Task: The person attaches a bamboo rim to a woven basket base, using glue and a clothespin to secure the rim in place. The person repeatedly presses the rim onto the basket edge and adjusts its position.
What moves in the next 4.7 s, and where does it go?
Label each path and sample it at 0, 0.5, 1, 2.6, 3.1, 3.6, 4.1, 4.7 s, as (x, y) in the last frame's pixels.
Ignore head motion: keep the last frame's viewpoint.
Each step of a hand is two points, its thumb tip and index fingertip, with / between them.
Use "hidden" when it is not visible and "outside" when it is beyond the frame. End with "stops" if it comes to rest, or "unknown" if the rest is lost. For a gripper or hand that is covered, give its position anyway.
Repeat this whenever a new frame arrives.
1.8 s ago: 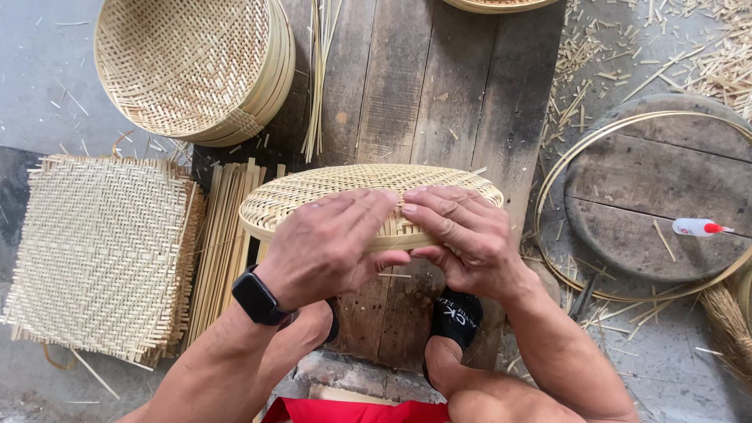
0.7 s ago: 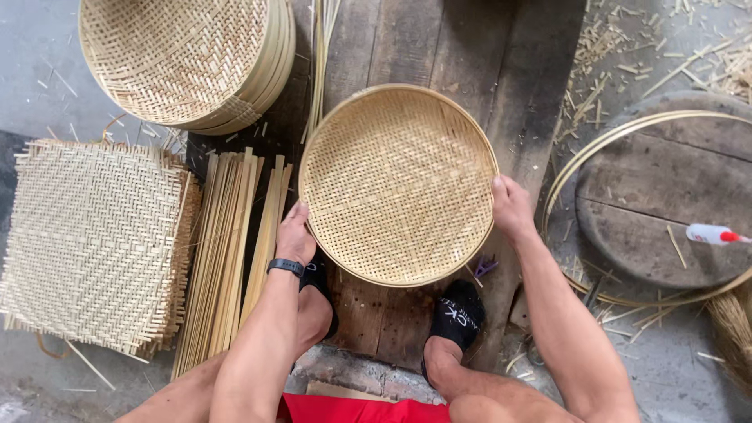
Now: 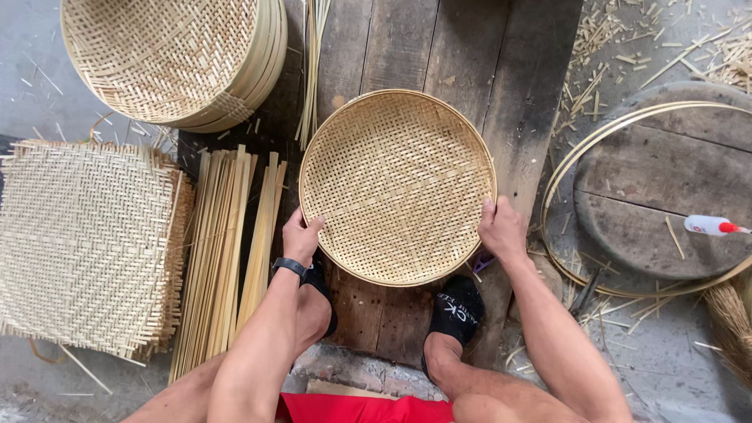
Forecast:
tightly woven bamboo basket: (397, 188) (382, 177) (521, 151) (379, 141) (574, 50) (526, 56) (556, 65) (481, 111)
white glue bottle with red cap: (709, 224) (709, 224) (709, 224) hidden (502, 181) (478, 200) (482, 204) (696, 232)
left hand: (322, 214)/(317, 201) (280, 182)/(284, 179) (398, 189)/(377, 128) (280, 206)/(244, 158) (457, 162)/(413, 103) (482, 158)/(438, 94) (508, 168)/(461, 97) (349, 123)/(346, 108)
right hand: (487, 198)/(494, 205) (690, 253)/(743, 276) (666, 211)/(717, 211) (721, 233)/(747, 240) (499, 191)/(503, 171) (472, 204)/(476, 186) (474, 204)/(477, 187) (685, 220)/(728, 227)

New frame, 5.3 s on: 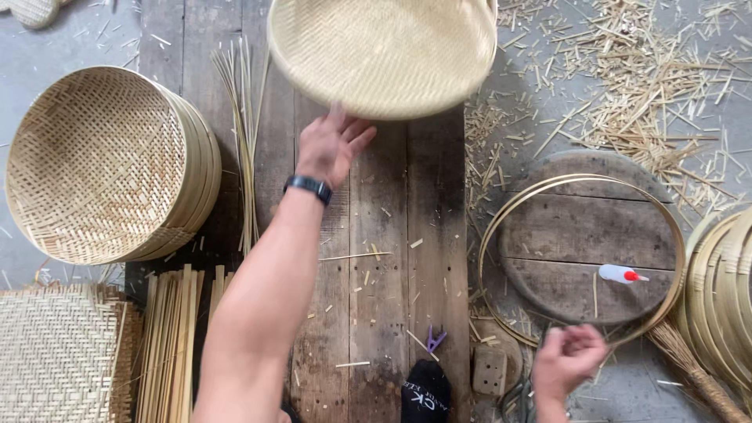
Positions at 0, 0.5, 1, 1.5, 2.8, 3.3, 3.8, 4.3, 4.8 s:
open-weave bamboo basket base: (96, 165) (96, 160) (95, 155) (233, 164) (353, 265) stops
bamboo rim hoop: (580, 264) (580, 264) (580, 264) (580, 264) (707, 262) (418, 229) (339, 305) (349, 316) (351, 312)
left hand: (341, 110)/(343, 108) (187, 220)/(139, 194) (134, 209)/(138, 214) (187, 296)/(199, 281) (336, 374)/(335, 329) (312, 397)/(321, 328) (314, 360)/(310, 333) (344, 382)/(342, 370) (343, 370)/(340, 357)
right hand: (554, 326)/(582, 325) (459, 335)/(464, 324) (498, 323)/(504, 314) (500, 338)/(515, 325) (625, 367)/(627, 368) outside/(422, 411) (354, 382)/(337, 339) (374, 372)/(346, 349) (373, 360)/(343, 338)

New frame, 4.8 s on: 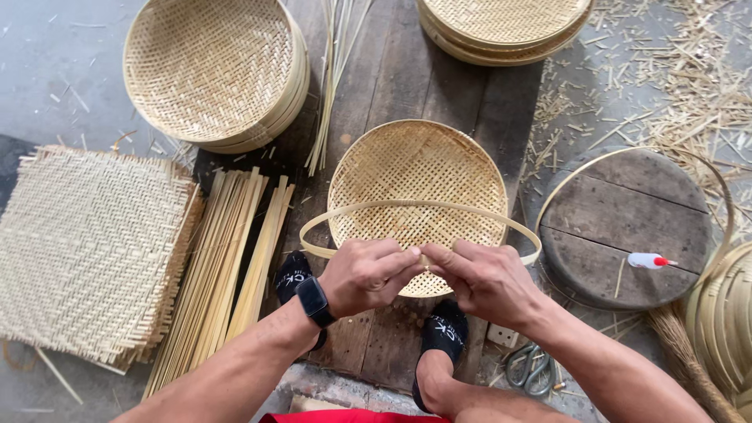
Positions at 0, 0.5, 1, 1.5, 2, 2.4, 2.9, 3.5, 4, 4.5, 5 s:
open-weave bamboo basket base: (417, 206) (417, 206) (417, 206) (417, 206) (417, 206) (417, 206) (417, 206) (417, 206) (415, 210) (414, 218) (416, 222)
bamboo rim hoop: (421, 235) (421, 231) (421, 226) (411, 219) (373, 140) (436, 167) (461, 210) (435, 222) (428, 236) (424, 241) (424, 245)
purple clothespin: hidden hidden hidden hidden hidden (550, 292) (633, 193) (519, 170) (521, 224) (517, 200) (517, 203)
left hand: (420, 269)/(419, 258) (422, 263)/(419, 252) (420, 261)/(422, 244) (423, 251)/(425, 236) (234, 119)/(231, 101) (257, 104)/(263, 83) (352, 136)/(356, 132) (349, 185)/(344, 181) (369, 170)/(366, 147) (391, 147)/(393, 149) (392, 153)/(393, 151)
right hand: (438, 274)/(422, 246) (443, 263)/(424, 234) (441, 261)/(426, 234) (495, 245)/(498, 231) (464, 295)/(460, 281) (545, 293)/(551, 278) (595, 197)/(614, 176) (503, 170)/(506, 152) (512, 215)/(520, 192) (502, 200)/(517, 191) (499, 201)/(511, 190)

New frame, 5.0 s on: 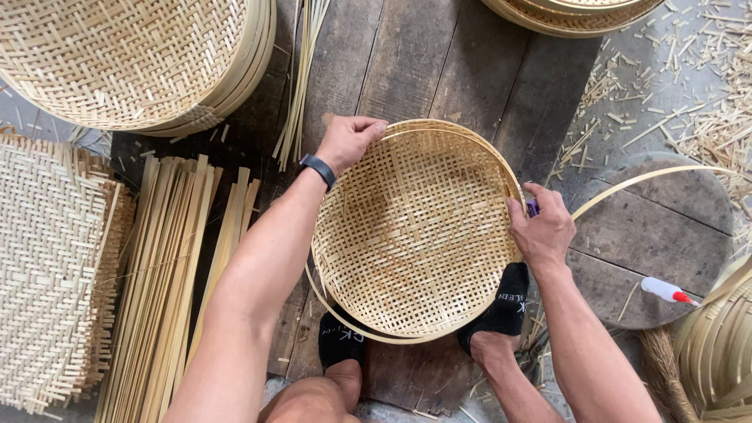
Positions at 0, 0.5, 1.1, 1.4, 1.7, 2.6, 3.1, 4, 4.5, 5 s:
bamboo rim hoop: (415, 231) (408, 232) (416, 233) (418, 232) (418, 233) (422, 223) (419, 214) (408, 224) (410, 230) (405, 224)
purple clothespin: (532, 207) (442, 123) (460, 109) (434, 121) (409, 124) (380, 172) stops
left hand: (387, 127)/(388, 121) (379, 148)/(384, 122) (382, 143)/(388, 126) (384, 141)/(388, 130) (385, 142)/(387, 131) (341, 198)/(329, 167) (331, 272)/(327, 275) (328, 292)/(329, 297) (334, 333)/(328, 294) (334, 321)/(328, 299)
right hand: (510, 198)/(526, 186) (421, 130)/(428, 121) (444, 121)/(461, 112) (434, 142)/(434, 123) (420, 143)/(423, 127) (399, 347)/(402, 323) (400, 330)/(406, 315) (334, 317)/(341, 312) (422, 340)/(431, 313) (414, 332)/(416, 324)

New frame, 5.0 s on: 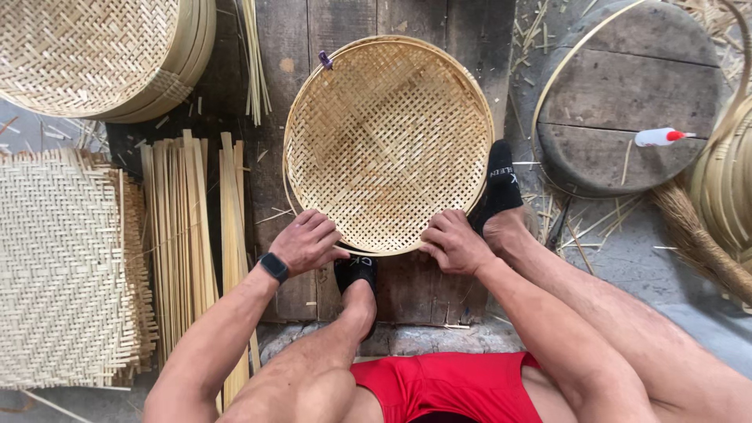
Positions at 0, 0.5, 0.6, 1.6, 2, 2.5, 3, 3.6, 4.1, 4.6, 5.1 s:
left hand: (345, 255)/(334, 237) (348, 243)/(335, 231) (347, 241)/(336, 232) (343, 245)/(333, 226) (351, 242)/(332, 236) (350, 239)/(334, 236) (349, 241)/(332, 229) (343, 248)/(324, 228) stops
right hand: (423, 248)/(424, 240) (428, 244)/(425, 239) (427, 242)/(425, 237) (436, 240)/(422, 229) (421, 247)/(422, 236) (413, 241)/(418, 232) (428, 239)/(427, 233) (393, 77)/(418, 39) (340, 79)/(348, 56) (367, 69)/(378, 58) (455, 80)/(466, 73)

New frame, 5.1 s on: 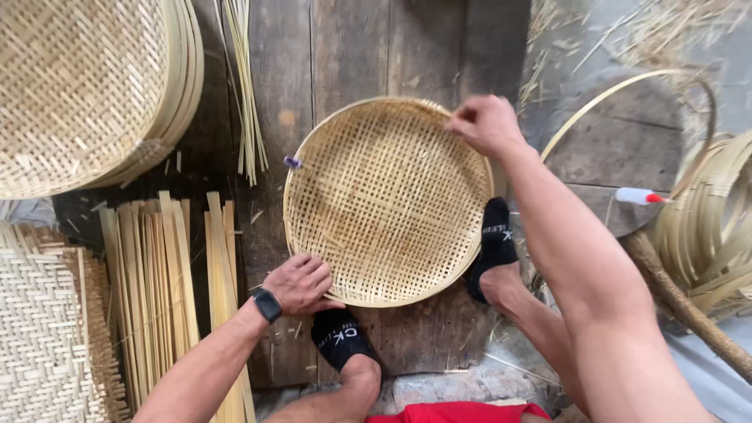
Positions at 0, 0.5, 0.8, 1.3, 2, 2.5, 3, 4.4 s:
open-weave bamboo basket base: (388, 202) (384, 199) (389, 192) (389, 188) (387, 186) (393, 179) (390, 179) (395, 174)
bamboo rim hoop: (388, 202) (384, 199) (389, 192) (389, 188) (387, 186) (393, 179) (390, 180) (395, 174)
left hand: (343, 306)/(321, 280) (343, 303)/(318, 281) (363, 303)/(338, 284) (366, 300)/(343, 282) (367, 297)/(344, 281) (370, 290)/(347, 274) (368, 288)/(346, 281) (353, 284)/(334, 267)
right hand: (451, 130)/(460, 122) (473, 162)/(480, 159) (482, 176)/(499, 168) (486, 189)/(489, 185) (477, 208)/(484, 213) (464, 211)/(482, 198) (405, 284)/(403, 279) (399, 293)/(402, 280)

